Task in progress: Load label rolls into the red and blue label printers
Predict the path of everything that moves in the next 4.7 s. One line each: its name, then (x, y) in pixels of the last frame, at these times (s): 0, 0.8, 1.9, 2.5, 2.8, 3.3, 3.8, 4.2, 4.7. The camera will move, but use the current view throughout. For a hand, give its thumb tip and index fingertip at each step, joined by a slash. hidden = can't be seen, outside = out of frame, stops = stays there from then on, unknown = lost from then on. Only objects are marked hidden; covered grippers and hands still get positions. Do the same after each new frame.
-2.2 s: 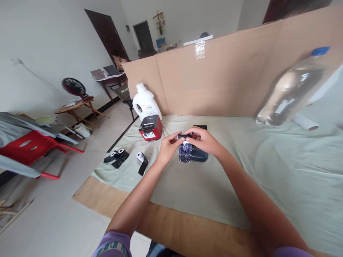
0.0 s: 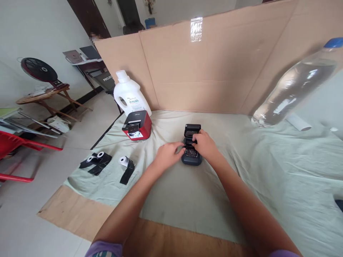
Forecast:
dark blue label printer: (191, 151) (192, 150) (193, 151) (192, 152) (192, 151) (191, 150) (237, 139) (290, 147) (289, 146)
black label roll with white core: (126, 164) (105, 159) (108, 169) stops
left hand: (182, 148)/(183, 145) (114, 161)/(107, 162) (192, 161)/(194, 155) (192, 161)/(194, 155) (192, 161)/(194, 155) (189, 160)/(191, 147) (236, 157)/(241, 142) (294, 165)/(299, 148) (249, 147)/(251, 129)
right hand: (195, 143)/(193, 142) (200, 135)/(199, 134) (201, 143)/(198, 136) (196, 146)/(193, 136) (196, 147)/(193, 136) (197, 146)/(198, 137) (254, 131)/(247, 126) (319, 139)/(297, 141) (321, 133)/(342, 124)

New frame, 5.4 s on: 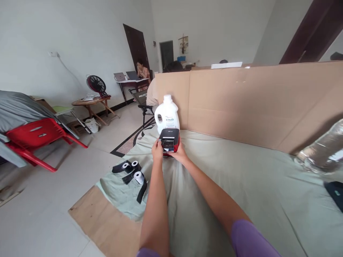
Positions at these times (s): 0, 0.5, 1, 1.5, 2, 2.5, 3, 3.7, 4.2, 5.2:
red and black label printer: (169, 141) (210, 140) (238, 180) (234, 182) (234, 182) (233, 181) (232, 181) (233, 182) (236, 185) (240, 181)
black label roll with white core: hidden hidden hidden hidden hidden hidden hidden (239, 180) (233, 174) (154, 160)
left hand: (159, 141)/(160, 138) (197, 140)/(199, 135) (228, 188)/(225, 171) (224, 189)/(220, 172) (222, 190)/(221, 184) (221, 187)/(221, 182) (220, 186)/(220, 183) (221, 187)/(221, 182) (221, 187)/(222, 182) (225, 188)/(224, 180)
right hand: (166, 152)/(176, 135) (207, 156)/(224, 135) (240, 204)/(258, 178) (236, 205)/(259, 179) (236, 205)/(262, 180) (238, 207)/(253, 182) (238, 206)/(258, 181) (265, 200)/(256, 183) (236, 178)/(233, 179) (153, 163)/(154, 157)

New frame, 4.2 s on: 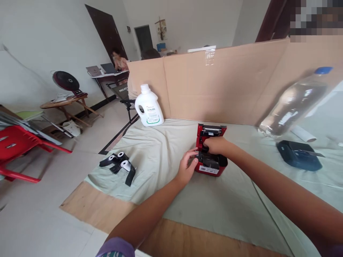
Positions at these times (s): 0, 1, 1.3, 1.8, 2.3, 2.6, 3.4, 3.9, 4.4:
black label roll with white core: (122, 156) (122, 156) (122, 156) (123, 148) (188, 140) (209, 143) (208, 148) (211, 149) (213, 154)
black label roll with white core: (208, 148) (141, 149) stops
left hand: (196, 158)/(198, 154) (200, 159)/(199, 153) (199, 159)/(199, 153) (199, 159)/(199, 153) (195, 157)/(193, 150) (203, 155)/(201, 144) (202, 159)/(206, 158) (202, 159)/(208, 158) (205, 165)/(212, 164)
right hand: (211, 151)/(209, 152) (139, 152)/(140, 146) (133, 147)/(128, 142) (123, 153)/(123, 149) (186, 144)/(186, 139) (213, 134)/(206, 136) (213, 150)/(208, 148) (214, 145)/(215, 149) (223, 133)/(220, 136)

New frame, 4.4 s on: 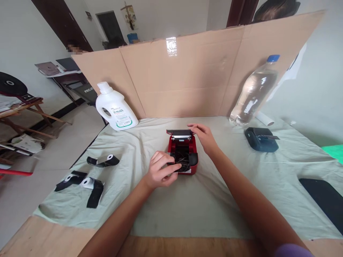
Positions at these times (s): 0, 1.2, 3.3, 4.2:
red and black label printer: (183, 153) (184, 153) (122, 134) (123, 134)
left hand: (174, 169)/(181, 167) (169, 150)/(171, 138) (107, 132)/(111, 130) (112, 166)/(112, 158)
right hand: (192, 130)/(190, 133) (195, 147)/(193, 135) unknown

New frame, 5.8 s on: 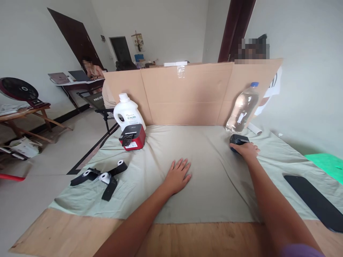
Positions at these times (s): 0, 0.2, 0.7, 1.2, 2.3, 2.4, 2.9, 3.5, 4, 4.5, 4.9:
dark blue label printer: hidden (216, 140) (188, 147) (187, 147) (188, 150) stops
left hand: (191, 175)/(191, 164) (191, 175)/(191, 164) (190, 176)/(191, 164) (190, 176)/(191, 166) (180, 147)/(181, 146) (180, 147)/(181, 147) (180, 147)/(178, 148) (180, 148)/(178, 149) (181, 147)/(179, 150) (181, 146)/(182, 144) (180, 148)/(182, 145)

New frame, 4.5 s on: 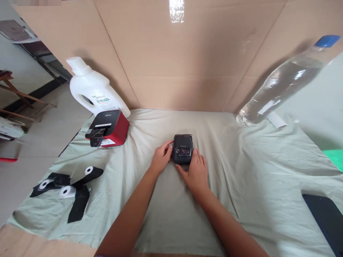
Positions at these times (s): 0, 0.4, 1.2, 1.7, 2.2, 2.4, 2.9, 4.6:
black label roll with white core: hidden hidden hidden hidden (182, 135) (183, 138) (181, 143) (108, 196)
black label roll with white core: (92, 173) (92, 173) (92, 173) (92, 173) (92, 173) (92, 173) (92, 173) (123, 153)
left hand: (172, 147)/(175, 142) (171, 147)/(174, 142) (169, 152)/(175, 149) (167, 149)/(174, 142) (174, 139)/(176, 129) (176, 137)/(182, 132) (180, 144)/(183, 142) (114, 148)/(119, 140)

